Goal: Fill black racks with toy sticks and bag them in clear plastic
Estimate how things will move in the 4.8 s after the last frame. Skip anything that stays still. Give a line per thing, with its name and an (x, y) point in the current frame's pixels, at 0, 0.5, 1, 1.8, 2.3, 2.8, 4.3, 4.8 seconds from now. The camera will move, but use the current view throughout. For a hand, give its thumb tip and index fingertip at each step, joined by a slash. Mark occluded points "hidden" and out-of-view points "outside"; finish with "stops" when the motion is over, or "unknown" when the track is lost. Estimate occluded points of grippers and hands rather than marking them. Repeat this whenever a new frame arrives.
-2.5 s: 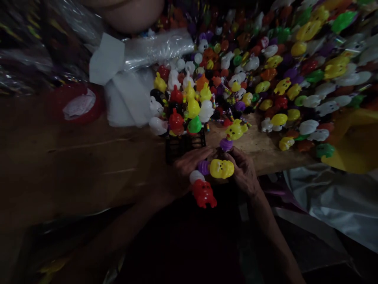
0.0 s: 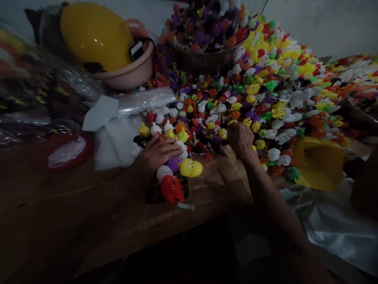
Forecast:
red animal toy stick with white ball: (171, 188) (177, 193) (174, 192) (172, 174) (173, 162) (177, 159) (195, 190) (198, 182)
rounded yellow toy stick with purple ball: (190, 167) (190, 168) (189, 169) (187, 162) (188, 157) (195, 154) (198, 174) (203, 173)
yellow cat toy stick with purple ball: (255, 126) (255, 126) (255, 126) (207, 161) (202, 161) hidden hidden hidden
left hand: (171, 163)/(181, 152) (175, 169)/(184, 153) (175, 169)/(183, 154) (172, 169)/(180, 151) (173, 161)/(179, 155) (174, 156)/(181, 154) (181, 160)/(190, 155) (178, 166)/(192, 153)
right hand: (232, 130)/(227, 133) (200, 123)/(202, 125) (251, 113)/(246, 111) (198, 172)/(199, 170) (183, 169)/(186, 169) unknown

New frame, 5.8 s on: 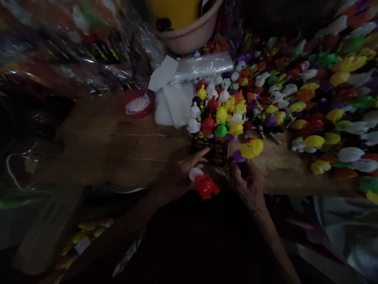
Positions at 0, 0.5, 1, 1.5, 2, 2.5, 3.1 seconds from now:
red animal toy stick with white ball: (204, 185) (200, 200) (195, 196) (192, 192) (196, 204) (246, 183) (287, 159)
rounded yellow toy stick with purple ball: (250, 149) (216, 147) (223, 144) (213, 143) (195, 147) (199, 148) (199, 148)
left hand: (202, 170)/(209, 148) (194, 176)/(203, 166) (193, 175)/(202, 166) (194, 174)/(202, 166) (189, 178)/(201, 169) (229, 173)/(233, 151) (242, 178)/(245, 156)
right hand: (228, 164)/(225, 164) (203, 156)/(204, 158) (205, 154)/(204, 158) (201, 153)/(202, 158) (206, 159)/(202, 154) unknown

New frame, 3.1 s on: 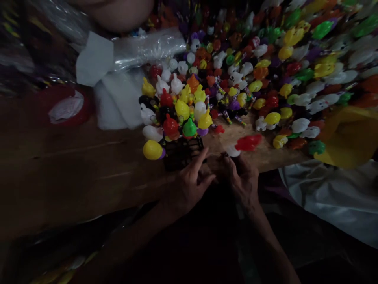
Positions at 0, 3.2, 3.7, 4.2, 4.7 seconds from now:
red animal toy stick with white ball: (247, 144) (175, 143) stops
white ghost toy stick: hidden hidden hidden (252, 66) (203, 144)
left hand: (211, 170)/(209, 147) (150, 162)/(146, 148) (185, 137)/(183, 106) (188, 137)/(183, 105) (176, 139)/(185, 117)
right hand: (222, 159)/(217, 155) (174, 152)/(174, 155) (250, 97)/(247, 98) (252, 85)/(251, 100) (196, 150)/(196, 149)

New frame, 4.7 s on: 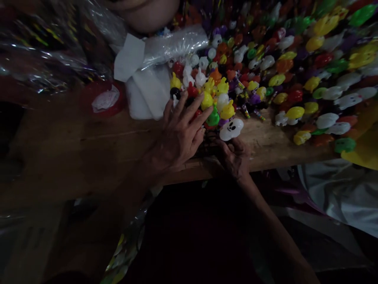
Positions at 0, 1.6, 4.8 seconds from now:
white ghost toy stick: (232, 129) (212, 137) (212, 137)
left hand: (202, 127)/(211, 107) (254, 180)/(283, 170) unknown
right hand: (217, 140)/(216, 140) (245, 142)/(237, 134) (217, 151)/(217, 148)

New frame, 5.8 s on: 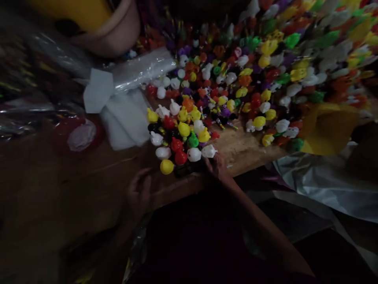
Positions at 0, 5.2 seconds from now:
white figure toy stick: (209, 151) (197, 156)
right hand: (205, 156)/(205, 159) (235, 158)/(229, 152)

